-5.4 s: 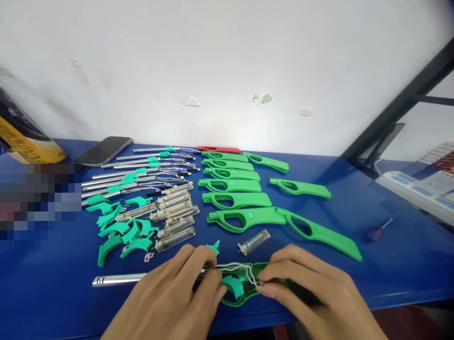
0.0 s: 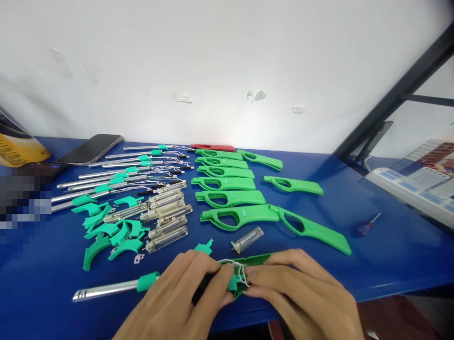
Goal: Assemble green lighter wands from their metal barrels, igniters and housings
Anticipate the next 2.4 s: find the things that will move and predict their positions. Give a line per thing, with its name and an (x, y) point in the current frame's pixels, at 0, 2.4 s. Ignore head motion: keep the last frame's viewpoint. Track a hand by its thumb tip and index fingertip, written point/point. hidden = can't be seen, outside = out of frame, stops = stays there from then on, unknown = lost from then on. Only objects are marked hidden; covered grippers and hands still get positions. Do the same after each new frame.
left hand: (216, 293)/(232, 270) (207, 300)/(225, 280)
right hand: (257, 282)/(248, 288) (258, 265)/(242, 263)

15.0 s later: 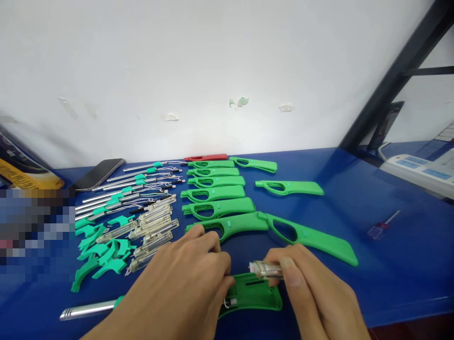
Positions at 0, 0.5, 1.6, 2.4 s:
open green lighter housing with metal barrel: (233, 294) (223, 293) (215, 293) (213, 295)
clear plastic fuel tank: (270, 270) (260, 268) (246, 273) (242, 276)
left hand: (219, 269)/(221, 288) (205, 254)/(219, 274) (200, 270)/(218, 267) (205, 276)/(220, 281)
right hand: (279, 261)/(256, 266) (270, 264)/(256, 273) (252, 276)/(239, 266) (253, 277)/(234, 268)

